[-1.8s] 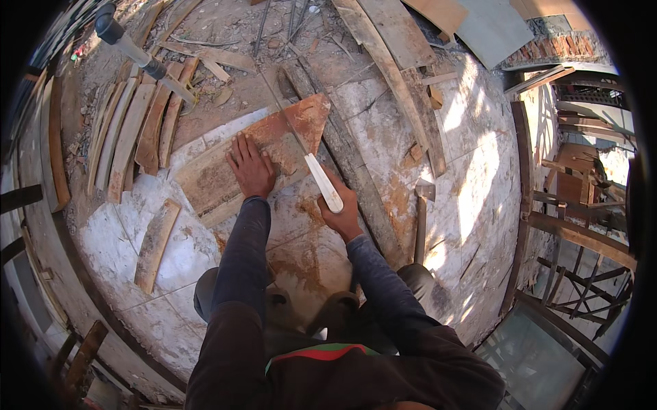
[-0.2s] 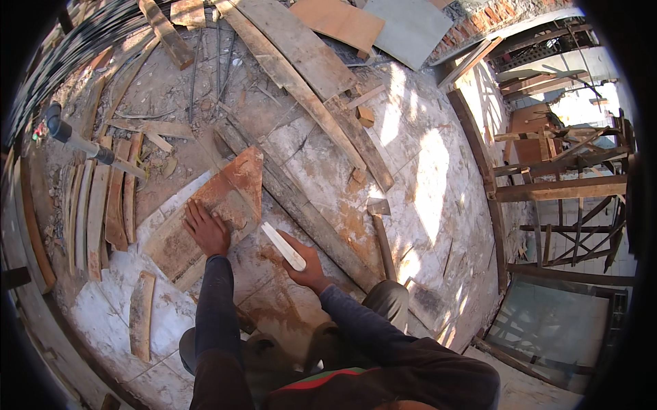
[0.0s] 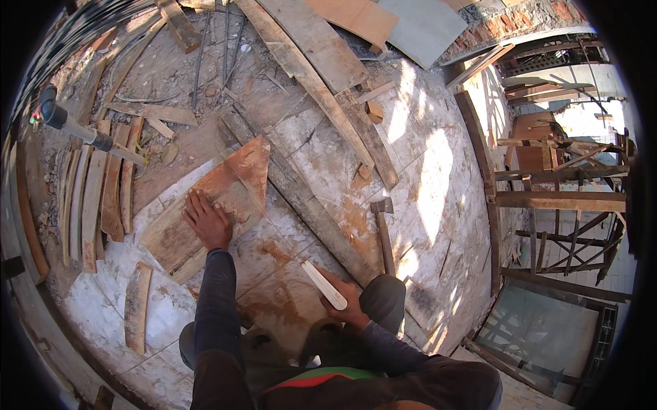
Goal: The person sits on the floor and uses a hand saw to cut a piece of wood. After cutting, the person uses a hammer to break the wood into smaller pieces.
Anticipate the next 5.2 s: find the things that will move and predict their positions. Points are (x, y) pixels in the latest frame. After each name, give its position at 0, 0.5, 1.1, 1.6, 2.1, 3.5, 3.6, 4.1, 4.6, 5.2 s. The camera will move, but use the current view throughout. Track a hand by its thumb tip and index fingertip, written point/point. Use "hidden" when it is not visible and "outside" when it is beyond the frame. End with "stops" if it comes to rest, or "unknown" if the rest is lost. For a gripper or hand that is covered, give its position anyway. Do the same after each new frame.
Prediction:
hand saw with white handle: (287, 244) (275, 223) (248, 187) (249, 187) (257, 196) (278, 224) (261, 208) (255, 198) (251, 189) (270, 224)
right hand: (322, 294)/(319, 268) (309, 278)/(305, 249) (277, 241)/(275, 210) (277, 237)/(275, 206) (286, 244)/(283, 211) (307, 278)/(305, 250) (285, 257)/(283, 228) (283, 243)/(279, 216) (277, 236)/(275, 204) (300, 273)/(296, 244)

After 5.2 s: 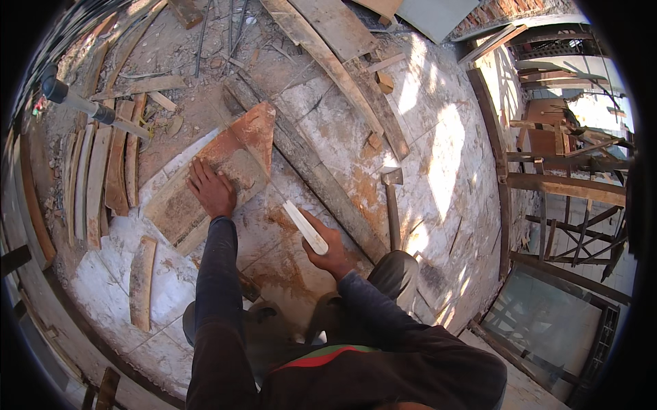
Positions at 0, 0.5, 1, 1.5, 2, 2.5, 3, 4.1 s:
hand saw with white handle: (275, 191) (285, 202) (284, 203) (288, 207) (283, 204) (289, 204) (297, 216) (258, 165)
right hand: (306, 242)/(302, 211) (314, 252)/(312, 223) (316, 255)/(311, 225) (321, 265)/(320, 233) (316, 258)/(314, 227) (323, 256)/(318, 227) (328, 264)/(324, 239) (282, 223)/(280, 189)

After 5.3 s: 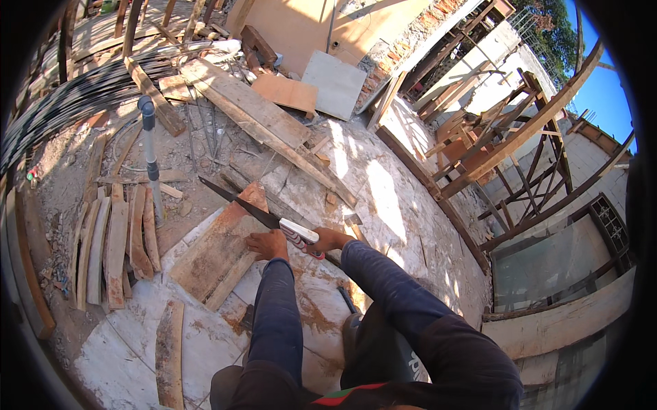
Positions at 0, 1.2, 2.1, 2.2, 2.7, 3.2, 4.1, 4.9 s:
hand saw with white handle: (267, 219) (268, 218) (269, 225) (269, 223) (269, 224) (270, 224) (265, 216) (275, 209)
left hand: (272, 232)/(251, 235) (236, 277)/(215, 254) (260, 269)/(223, 246) (262, 267)/(224, 245) unknown
right hand: (306, 252)/(306, 240) (288, 255)/(287, 226) (292, 256)/(288, 233) (293, 254)/(288, 232) (296, 255)/(292, 234) (293, 256)/(287, 234) (279, 253)/(273, 236) (295, 231)/(291, 210)

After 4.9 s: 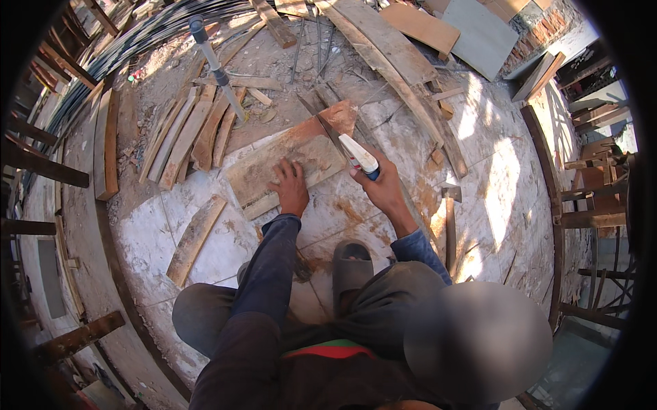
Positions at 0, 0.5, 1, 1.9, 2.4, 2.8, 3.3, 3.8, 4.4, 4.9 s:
hand saw with white handle: (337, 137) (354, 124) (375, 140) (352, 158) (353, 159) (353, 157) (358, 156) (355, 150) (355, 146) (354, 158)
wide wooden board with reddish pointed end: (287, 161) (279, 151) (297, 156) stops
small dark wood block: (301, 268) (301, 268) (301, 268) (301, 268) (301, 268) (278, 244) (213, 264) hidden hidden hidden
left hand: (300, 185)/(293, 161) (290, 163)/(290, 146) (286, 143)/(276, 117) (305, 183)/(292, 146) (315, 210)/(321, 194) (269, 256)/(280, 246) (205, 279)/(203, 258) (253, 244)/(255, 228) (314, 93)/(305, 86) (307, 145)/(291, 135)
right hand: (352, 171)/(358, 145) (383, 179)/(387, 157) (402, 201)/(411, 178) (371, 203)/(376, 183) (369, 203)/(373, 183) (366, 202)/(370, 181) (366, 200)/(373, 176) (366, 198)/(373, 169) (373, 195)/(373, 162) (370, 201)/(376, 181)

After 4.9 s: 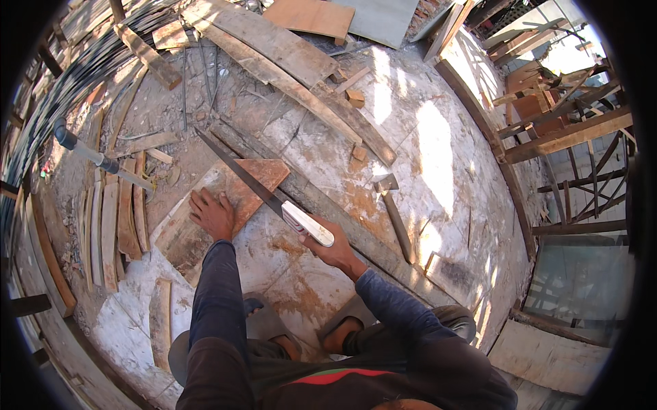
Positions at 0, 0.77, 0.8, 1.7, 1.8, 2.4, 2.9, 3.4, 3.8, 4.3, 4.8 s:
hand saw with white handle: (271, 201) (276, 215) (278, 215) (286, 214) (285, 212) (264, 196) (255, 188) (261, 198) (241, 180) (260, 197) (268, 201)
right hand: (303, 239)/(302, 216) (310, 255)/(304, 227) (312, 256)/(306, 228) (324, 249)/(311, 221) (325, 249)/(312, 220) (298, 232)/(285, 200) (293, 227)/(280, 198) (299, 234)/(285, 203) (277, 220)/(265, 189) (298, 233)/(285, 206) (306, 241)/(293, 209)

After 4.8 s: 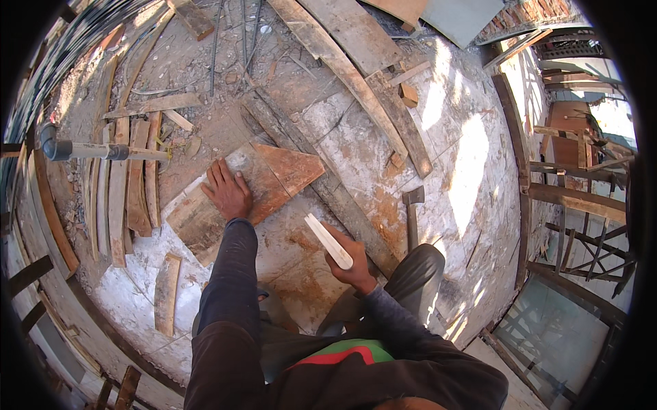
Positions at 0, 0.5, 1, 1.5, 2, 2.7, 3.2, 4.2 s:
hand saw with white handle: (300, 207) (307, 220) (310, 225) (317, 231) (324, 237) (265, 150) (264, 157) (269, 154)
right hand: (330, 256)/(324, 224) (339, 271)/(334, 240) (341, 276)/(338, 248) (348, 278)/(344, 252) (350, 279)/(344, 253) (296, 197)/(292, 172) stops

